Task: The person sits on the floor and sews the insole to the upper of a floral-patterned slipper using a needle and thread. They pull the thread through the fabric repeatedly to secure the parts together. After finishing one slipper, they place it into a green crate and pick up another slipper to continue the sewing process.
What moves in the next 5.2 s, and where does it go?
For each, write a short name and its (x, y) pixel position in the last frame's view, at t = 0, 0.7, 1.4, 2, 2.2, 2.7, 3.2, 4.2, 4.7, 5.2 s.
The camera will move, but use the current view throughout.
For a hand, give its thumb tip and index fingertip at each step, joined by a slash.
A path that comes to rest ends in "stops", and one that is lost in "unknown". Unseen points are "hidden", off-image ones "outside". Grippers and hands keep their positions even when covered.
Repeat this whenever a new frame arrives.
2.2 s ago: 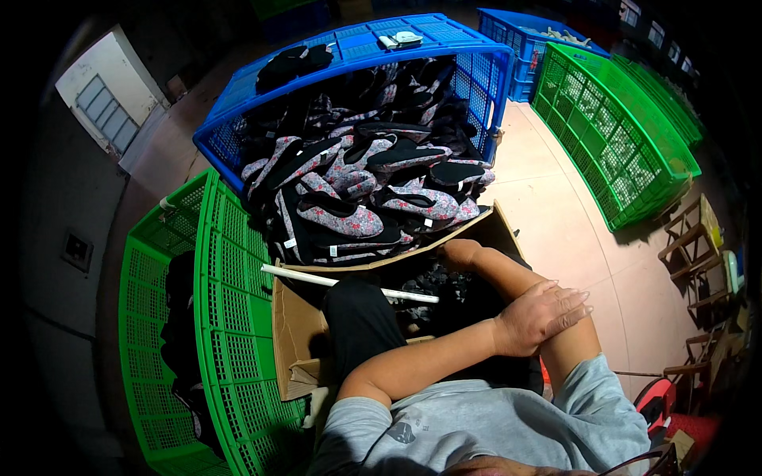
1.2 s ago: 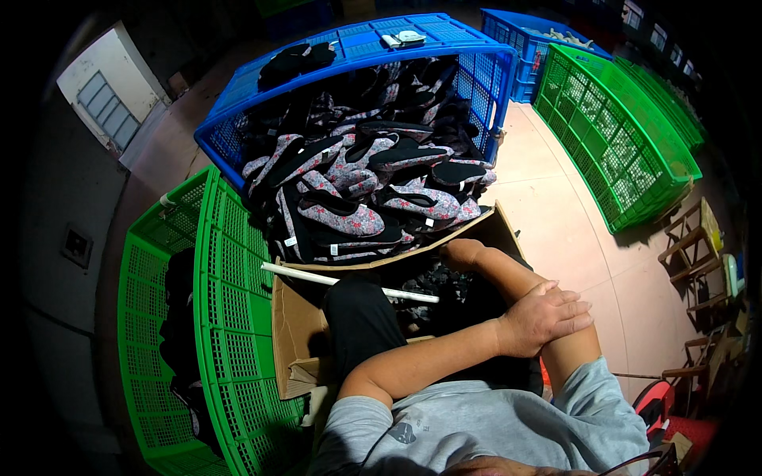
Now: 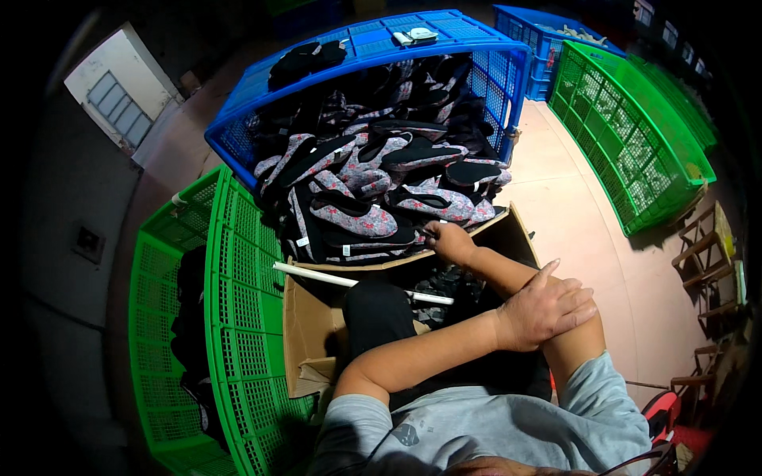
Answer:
small metal thread snips: (426, 234) (398, 247) (395, 245) (395, 252) stops
left hand: (562, 330)/(593, 309) (540, 314)/(566, 291) (550, 314)/(569, 292) stops
right hand: (428, 242)/(426, 234) (399, 253)/(395, 248) (395, 254)/(390, 249) (396, 260)/(392, 256) stops

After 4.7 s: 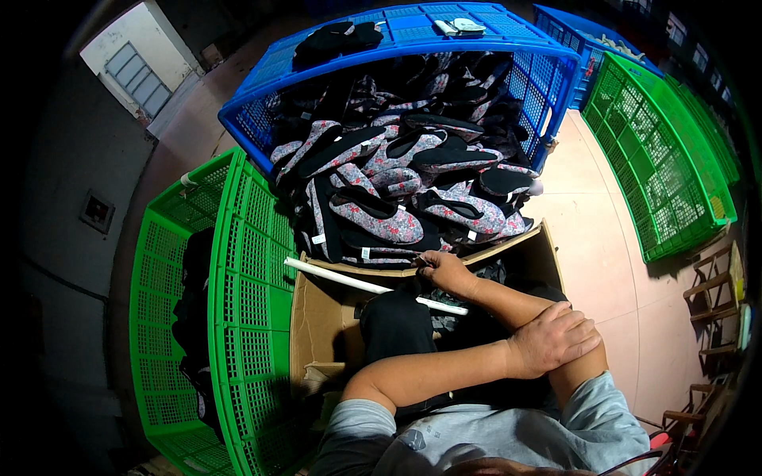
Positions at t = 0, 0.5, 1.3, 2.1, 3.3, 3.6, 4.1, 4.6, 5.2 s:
floral slipper with black lining: (376, 215) (376, 215) (376, 215) (376, 215) (376, 215) (376, 215) (376, 215) (370, 215) (415, 270)
small metal thread snips: (424, 262) (422, 264) (423, 266) (422, 265) (423, 264) (423, 264) (439, 250) (470, 219) (472, 222)
left hand: (575, 354)/(598, 336) (575, 353)/(597, 335) (575, 355)/(597, 336) (573, 355)/(597, 339) (573, 352)/(598, 332) (574, 353)/(597, 335) (554, 349)/(575, 350) (412, 228)/(398, 206) (415, 244)/(415, 236)
right hand: (421, 271)/(416, 265) (421, 274)/(416, 267) (420, 275)/(416, 270) (421, 275)/(416, 268) (421, 276)/(416, 269) (421, 274)/(417, 267) (438, 258)/(433, 252) (460, 230)/(456, 221) (462, 230)/(457, 230)

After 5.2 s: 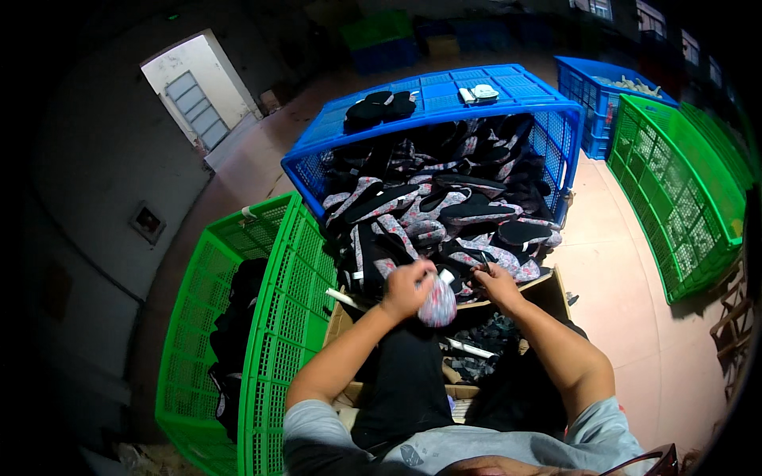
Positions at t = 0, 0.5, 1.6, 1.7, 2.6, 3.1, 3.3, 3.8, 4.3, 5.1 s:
floral slipper with black lining: (429, 297) (424, 374) (417, 393) (417, 391) (424, 392) (420, 393) (422, 392) (428, 395) (416, 386) (413, 387)
small metal thread snips: (485, 265) (448, 314) (465, 294) (471, 293) (459, 304) (451, 318) (453, 317) (457, 311) (481, 285) (443, 337)
left hand: (430, 277)/(431, 271) (429, 433)/(437, 428) (440, 346)/(435, 339) (442, 346)/(438, 339) (438, 348)/(438, 343) (445, 346)/(443, 341) (446, 346)/(444, 343) (445, 351)/(443, 348) (431, 337)/(427, 336) (431, 325)/(430, 328)
right hand: (475, 272)/(472, 273) (441, 324)/(436, 327) (446, 313)/(445, 300) (451, 311)/(452, 298) (451, 327)/(440, 310) (441, 338)/(433, 320) (443, 335)/(434, 315) (445, 322)/(437, 312) (471, 290)/(464, 287) (451, 337)/(449, 345)

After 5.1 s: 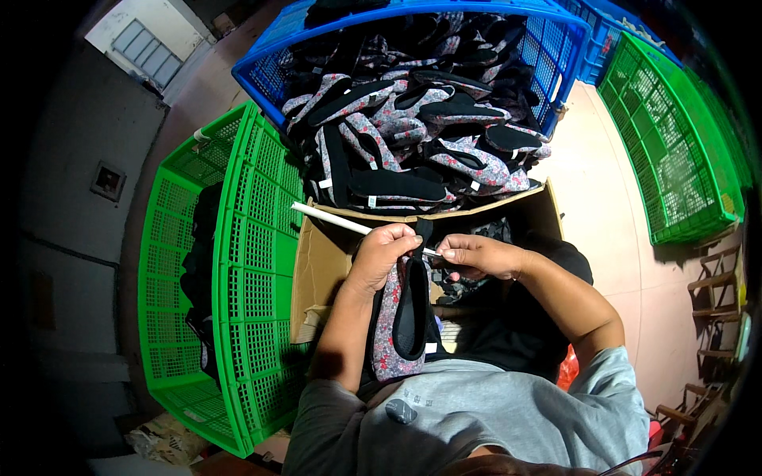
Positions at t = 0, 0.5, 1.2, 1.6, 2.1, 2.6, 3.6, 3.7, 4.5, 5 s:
small metal thread snips: (433, 253) (429, 253) (428, 255) (428, 255) (429, 255) (435, 247) (420, 272) (420, 272) (424, 272) (450, 227)
left hand: (418, 238)/(417, 243) (423, 237)/(421, 243) (426, 237)/(424, 245) (426, 238)/(426, 245) (426, 238)/(425, 245) (403, 238)/(401, 216) (401, 269)/(396, 264) (401, 269)/(396, 264) (404, 270)/(399, 263) (414, 272)/(400, 250)
right hand: (443, 255)/(440, 263) (439, 254)/(437, 263) (438, 254)/(436, 260) (438, 255)/(437, 260) (437, 254)/(438, 260) (446, 246)/(440, 255) (426, 283)/(427, 269) (426, 283)/(427, 269) (425, 280)/(427, 270) (444, 254)/(437, 237)

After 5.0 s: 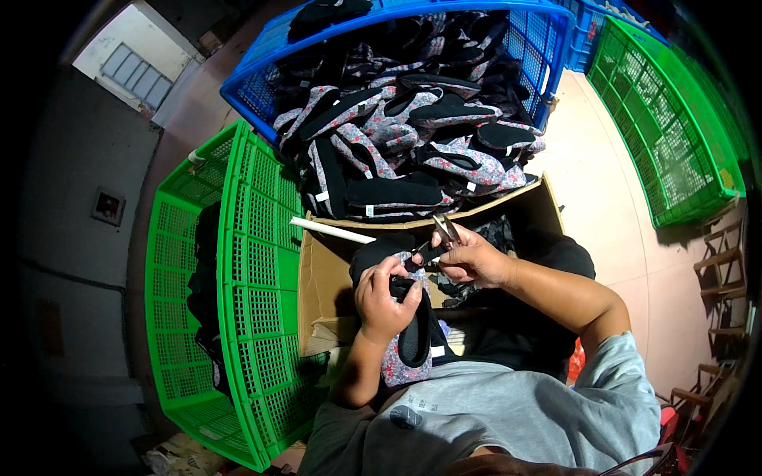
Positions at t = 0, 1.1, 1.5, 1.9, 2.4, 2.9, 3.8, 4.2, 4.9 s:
small metal thread snips: (446, 232) (442, 279) (439, 283) (432, 259) (448, 215) (453, 206) (431, 241) (434, 241) (435, 256)
left hand: (414, 280)/(398, 259) (424, 281)/(415, 276) (426, 282)/(420, 278) (429, 281)/(418, 258) (439, 283)/(427, 274) (425, 295)/(411, 273) (379, 297)/(377, 287) (394, 295)/(385, 288) (396, 298)/(393, 296)
right hand: (443, 260)/(434, 243) (444, 302)/(423, 300) (441, 307)/(416, 306) (435, 269)/(423, 270) (437, 220)/(420, 212) (439, 231)/(426, 216) (426, 259)/(410, 248) (429, 259)/(413, 247) (425, 285)/(410, 253)

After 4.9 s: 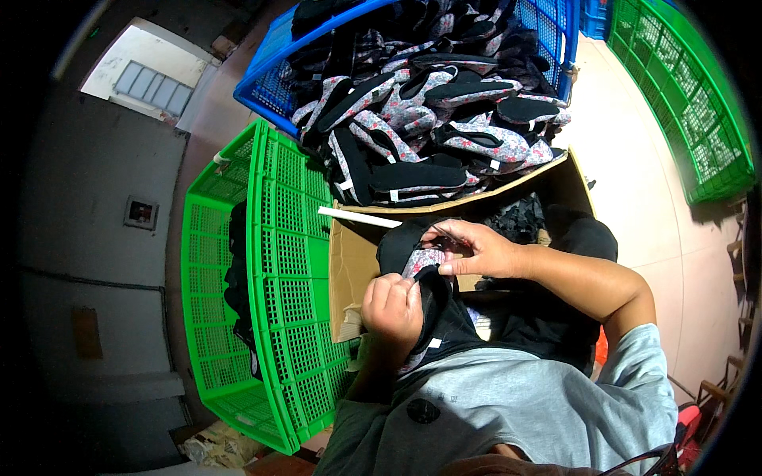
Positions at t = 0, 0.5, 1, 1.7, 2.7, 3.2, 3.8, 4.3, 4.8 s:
floral slipper with black lining: (426, 305) (427, 305) (436, 297) (437, 300) (435, 322) (433, 306) (414, 295) (427, 284) (427, 280)
small metal thread snips: (452, 240) (452, 251) (437, 239) (430, 228) (437, 253) (443, 248) (440, 268) (448, 251) (452, 248)
left hand: (415, 284)/(410, 283) (417, 284)/(412, 287) (408, 272)/(400, 255) (408, 257)/(409, 231) (402, 280)/(429, 275) (386, 277)/(424, 263) (402, 288)/(384, 264) (414, 260)/(408, 261) (402, 277)/(391, 261)
right hand: (442, 271)/(428, 239) (443, 281)/(425, 243) (444, 256)/(429, 225) (441, 246)/(429, 225) (440, 285)/(424, 274) (432, 276)/(422, 266) (435, 296)/(426, 282) (440, 280)/(446, 266) (449, 268)/(446, 260)

